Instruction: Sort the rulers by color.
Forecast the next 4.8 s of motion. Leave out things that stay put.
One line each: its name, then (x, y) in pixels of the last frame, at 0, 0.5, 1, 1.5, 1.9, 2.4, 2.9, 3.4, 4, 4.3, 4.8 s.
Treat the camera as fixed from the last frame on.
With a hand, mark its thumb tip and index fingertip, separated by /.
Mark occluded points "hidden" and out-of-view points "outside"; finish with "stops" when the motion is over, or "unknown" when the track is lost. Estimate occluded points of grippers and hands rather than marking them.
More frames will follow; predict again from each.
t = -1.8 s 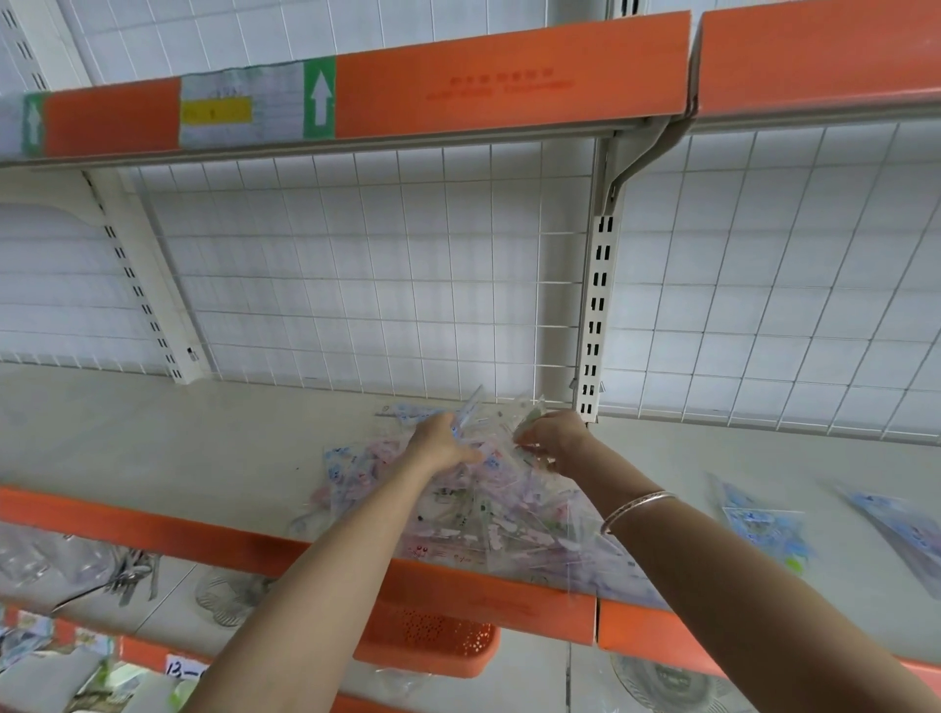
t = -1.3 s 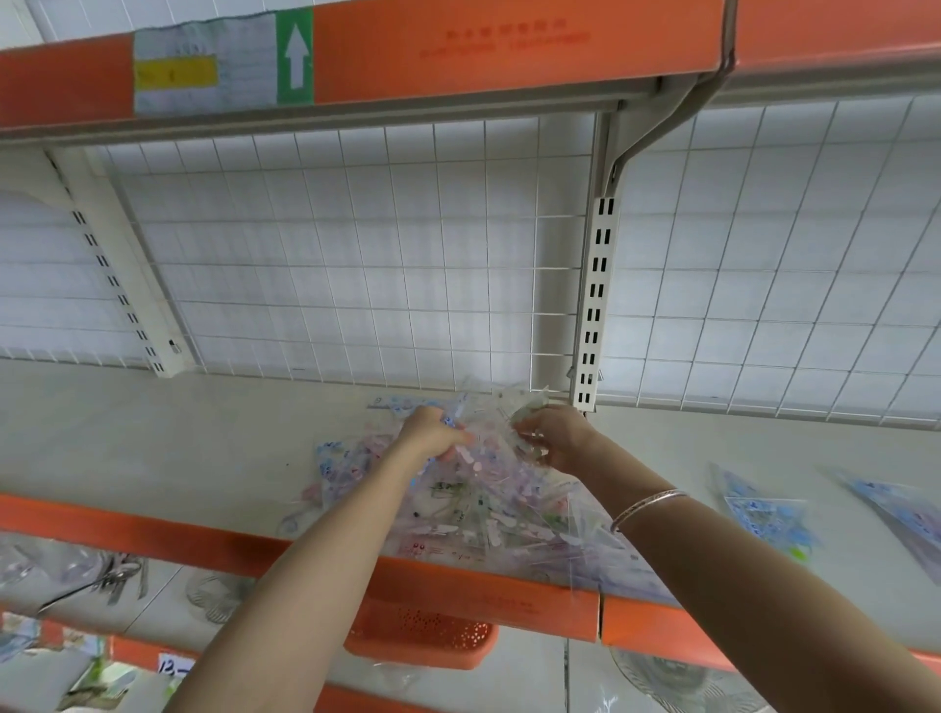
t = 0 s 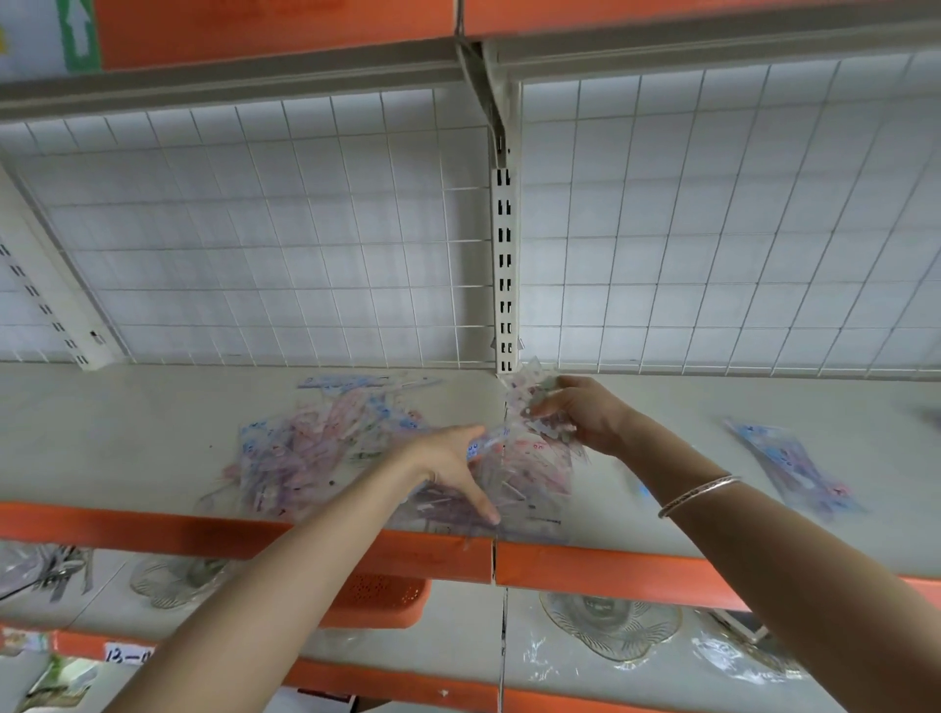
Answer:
clear straight ruler with blue print: (479, 445) (458, 415) (453, 375) (455, 379) (449, 384) (504, 417) hidden hidden hidden (724, 415) (604, 397)
bunch of clear patterned set squares: (538, 401) (539, 412) (514, 415) (516, 417) (510, 422) (587, 411) (688, 397) (756, 391) (794, 401) (728, 395) (615, 391)
clear set square with green print: hidden hidden hidden hidden hidden hidden hidden hidden (835, 389) (827, 399) (711, 392)
left hand: (500, 514)/(484, 424) (492, 457)/(466, 401) (485, 381)/(465, 380) (482, 366)/(478, 388) (471, 366)/(473, 394) (502, 406)/(512, 388) (707, 380)/(695, 396) (770, 391)/(780, 392) (800, 380)/(793, 389) (723, 379)/(719, 382) (614, 376)/(599, 374)
right hand: (532, 421)/(531, 402) (537, 430)/(538, 410) (523, 401)/(519, 396) (515, 396)/(523, 379) (516, 406)/(546, 379) (588, 395)/(617, 381) (700, 386)/(714, 388) (777, 381)/(779, 378) (854, 407)/(864, 408) (844, 381)/(852, 381) (717, 398)/(730, 391)

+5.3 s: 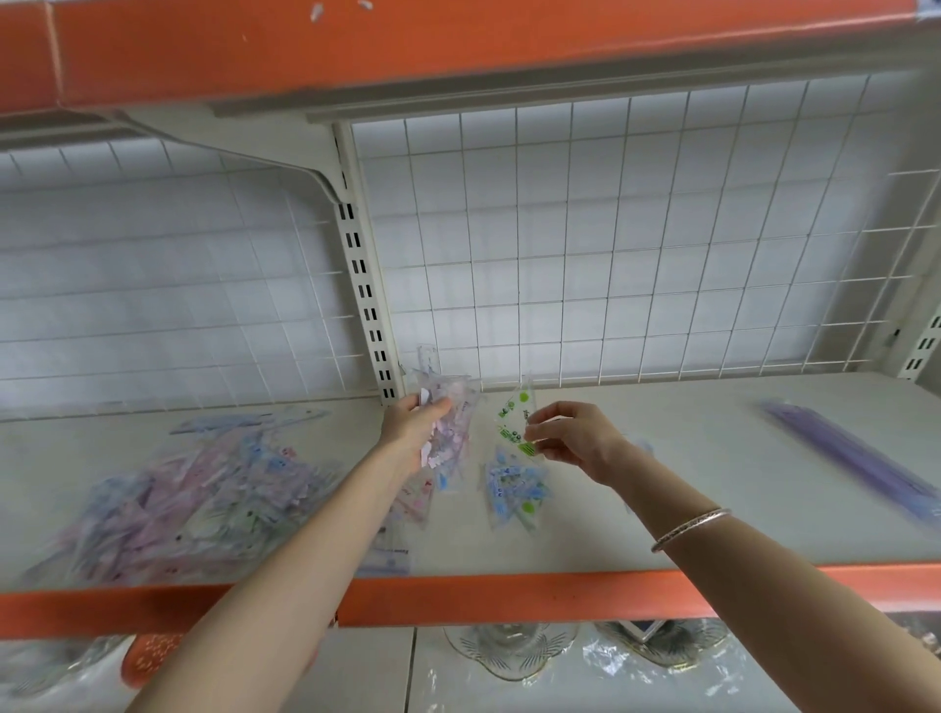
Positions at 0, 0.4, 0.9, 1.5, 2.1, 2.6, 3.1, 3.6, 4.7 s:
clear straight ruler with blue print: (437, 412) (438, 413) (437, 413) (442, 414) (476, 415) (499, 407) (560, 407) (562, 405) (506, 396)
bunch of clear patterned set squares: (444, 416) (448, 418) (448, 416) (455, 415) (490, 419) (513, 413) (571, 411) (574, 408) (516, 394)
clear set square with green print: (516, 422) (516, 437) (516, 453) (512, 479) (521, 497) stops
clear set square with faint print: hidden hidden hidden hidden (519, 418) (608, 421) (635, 447) (653, 453) (646, 466)
left hand: (451, 401)/(445, 405) (454, 406)/(445, 411) (456, 401)/(448, 407) (460, 391)/(444, 389) (500, 405)/(492, 401) (519, 397)/(512, 395) (582, 397)/(574, 394) (575, 395)/(573, 395) (514, 378)/(510, 378)
right hand: (525, 438)/(529, 426) (525, 447)/(526, 435) (532, 465)/(528, 453) (525, 489)/(531, 476) (510, 431)/(516, 434) (617, 425)/(623, 406) (644, 413)/(644, 424) (660, 447)/(666, 455) (616, 404)/(621, 403)

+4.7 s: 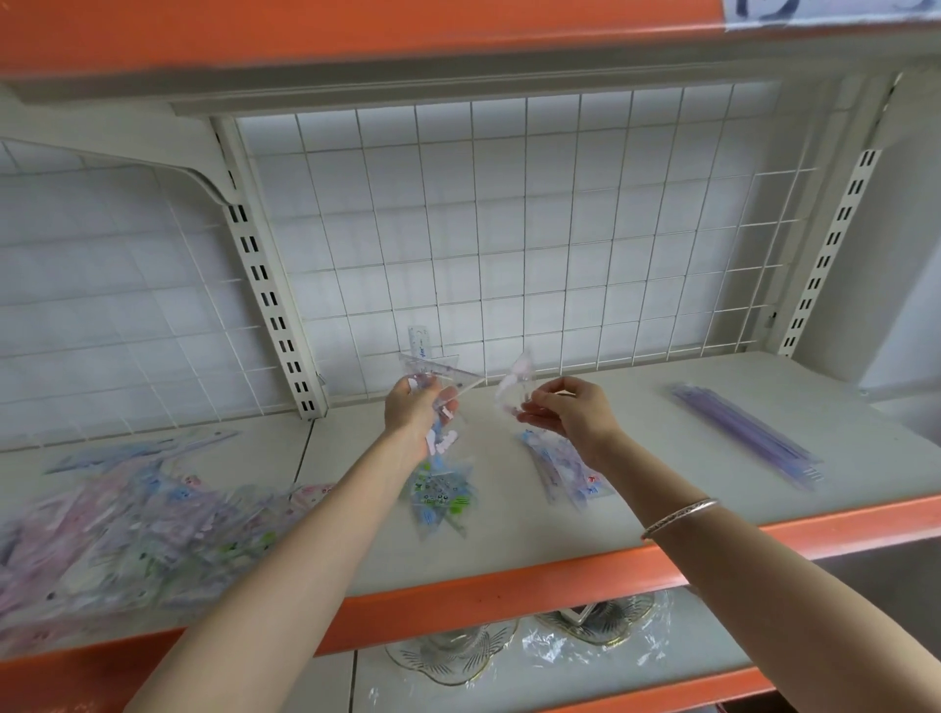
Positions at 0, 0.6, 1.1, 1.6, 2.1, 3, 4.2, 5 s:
clear straight ruler with blue print: (428, 400) (341, 411) (374, 414) (352, 406) (378, 405) (496, 406) (436, 426) (596, 401)
bunch of clear patterned set squares: (438, 397) (358, 404) (391, 404) (366, 386) (393, 384) (511, 376) (495, 402) (589, 470)
small clear set square with pink print: (515, 387) (428, 479) (432, 486) stops
long clear set square with pink print: hidden hidden hidden (442, 450) (494, 426) (566, 460) hidden hidden
left hand: (435, 381)/(432, 381) (361, 389)/(356, 390) (401, 404)/(397, 393) (362, 389)/(365, 387) (392, 390)/(398, 385) (516, 405)/(510, 390) (467, 416)/(467, 404) (592, 399)/(584, 391)
right hand: (535, 400)/(538, 398) (436, 471)/(427, 457) (427, 428)/(427, 430) (468, 455)/(467, 459) (512, 420)/(511, 423) (547, 397)/(543, 405) (486, 401)/(481, 409) (608, 388)/(601, 405)

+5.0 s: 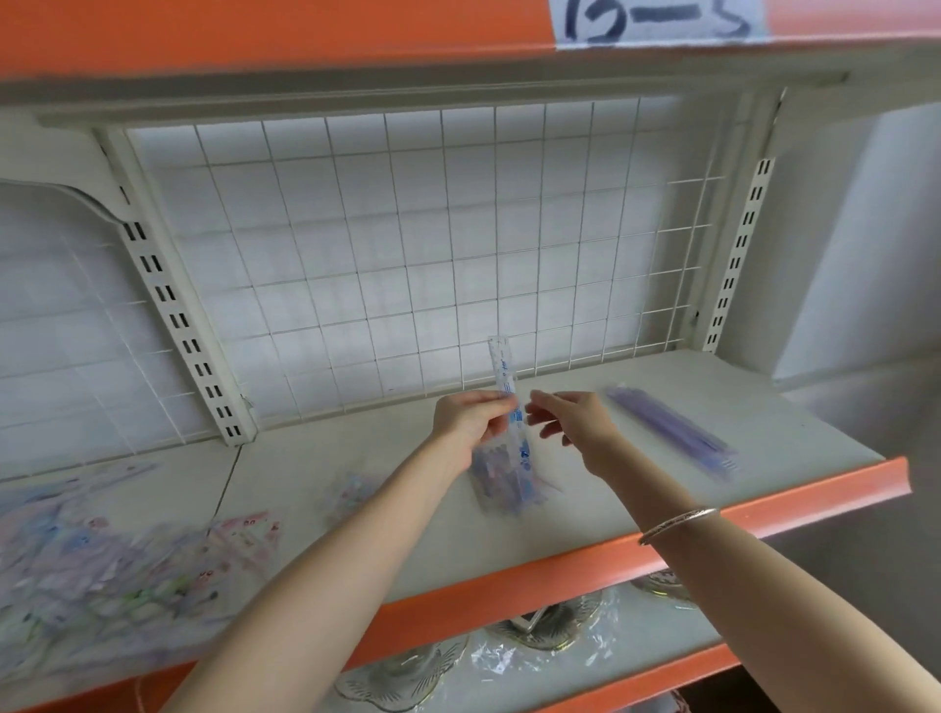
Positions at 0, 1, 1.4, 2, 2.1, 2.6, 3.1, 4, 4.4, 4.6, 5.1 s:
clear straight ruler with blue print: (513, 410) (675, 419) (662, 424) (640, 433) (640, 433) hidden hidden hidden hidden hidden hidden
clear set square with pink dots: hidden hidden hidden hidden hidden (247, 555) (238, 560) (220, 486) (212, 483) (205, 479) (214, 447)
clear straight ruler with green print: hidden hidden hidden hidden hidden hidden hidden (120, 544) (131, 515) (137, 511) (152, 472)
clear set square with white markings: hidden hidden hidden hidden hidden hidden hidden (164, 477) (164, 414) (177, 416) (140, 398)
left hand: (519, 407)/(512, 400) (586, 413)/(575, 397) (557, 411)/(537, 398) (267, 472)/(264, 450) (230, 494)/(229, 466) (158, 603)/(174, 520) (159, 598)/(177, 532) (173, 509)/(177, 473) (187, 438)/(178, 414) (198, 441)/(192, 418) (169, 401)/(164, 384)
right hand: (535, 395)/(529, 412) (685, 410)/(673, 407) (642, 393)/(633, 390) (366, 444)/(369, 435) (316, 461)/(324, 453) (208, 569)/(237, 517) (206, 570)/(241, 529) (221, 485)/(225, 465) (227, 476)/(219, 453) (234, 476)/(209, 445) (247, 453)/(230, 426)

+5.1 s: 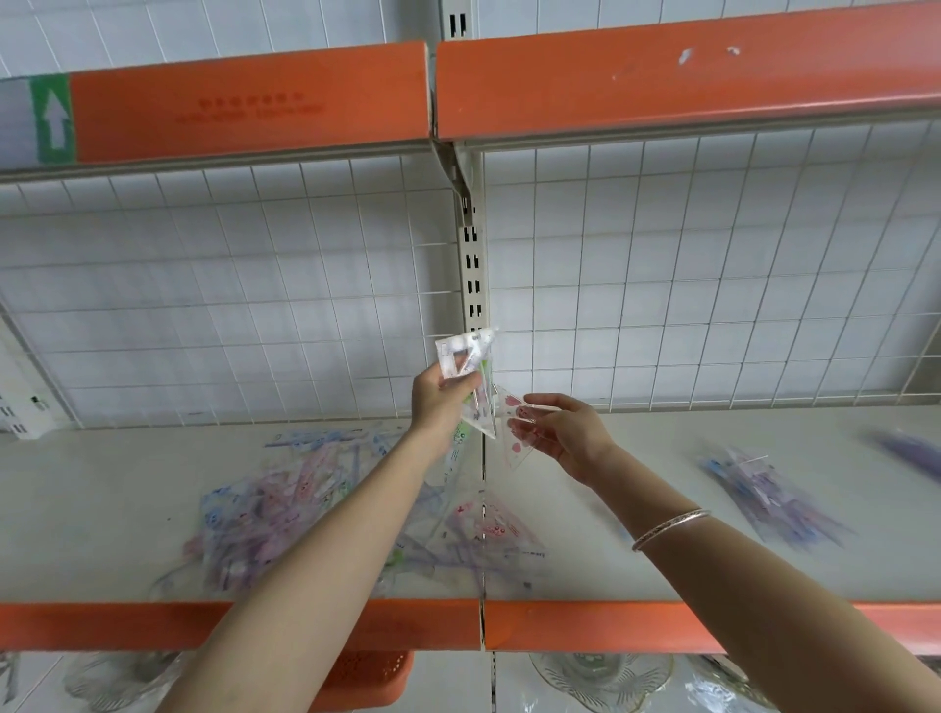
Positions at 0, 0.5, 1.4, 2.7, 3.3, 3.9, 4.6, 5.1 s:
clear set square with pink dots: (516, 422) (520, 414) (634, 500) (639, 502) (639, 502) (639, 502) hidden hidden
clear straight ruler with green print: (460, 434) (477, 448) (564, 508) (593, 496) (563, 474) (648, 447) (920, 441) outside
clear set square with white markings: (466, 370) (453, 379) (553, 420) (609, 398) (644, 423) (632, 488) stops
left hand: (479, 377)/(475, 362) (475, 392)/(474, 380) (570, 451)/(578, 427) (618, 440)/(624, 430) (565, 427)/(553, 408) (606, 408)/(586, 387) (797, 426)/(776, 400) (849, 440)/(812, 423)
right hand: (534, 432)/(524, 406) (531, 408)/(537, 391) (641, 489)/(635, 481) (622, 410)/(629, 410) (657, 433)/(656, 430) (660, 433)/(655, 444) (918, 457)/(908, 437) outside

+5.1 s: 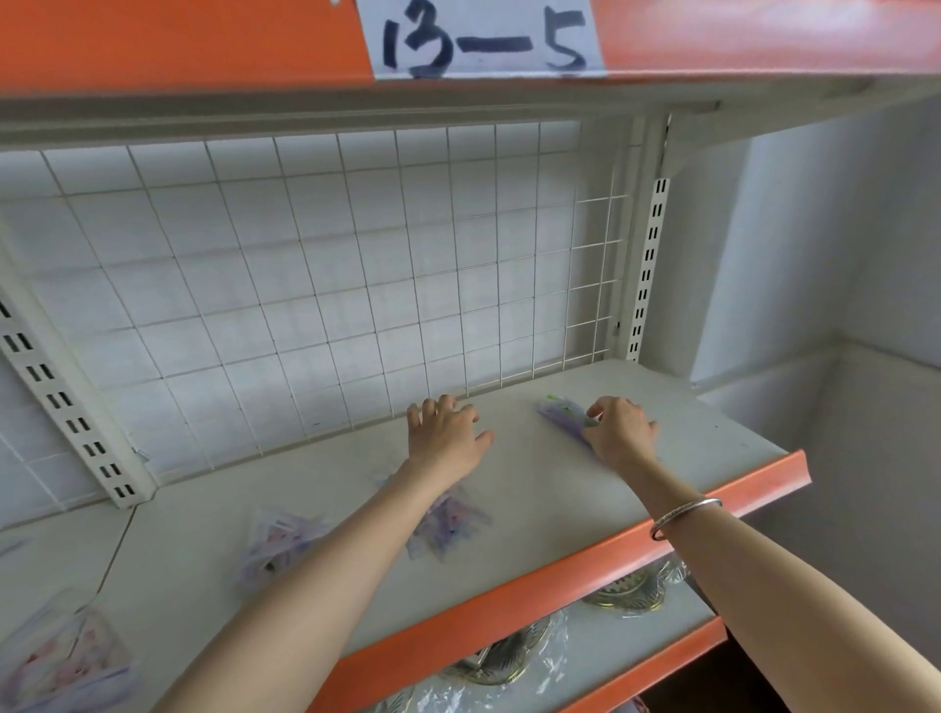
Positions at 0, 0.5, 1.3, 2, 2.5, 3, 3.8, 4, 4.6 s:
clear pale lilac set square: hidden hidden hidden (31, 699) (25, 667) outside outside (16, 534) (33, 545)
left hand: (491, 425)/(474, 412) (435, 436)/(423, 419) (89, 605)/(85, 560) outside outside outside outside outside outside
right hand: (598, 428)/(590, 413) (490, 416)/(493, 406) (106, 582)/(123, 566) outside/(20, 689) (61, 645)/(27, 659) outside outside (32, 591)/(29, 559) (61, 596)/(51, 568)

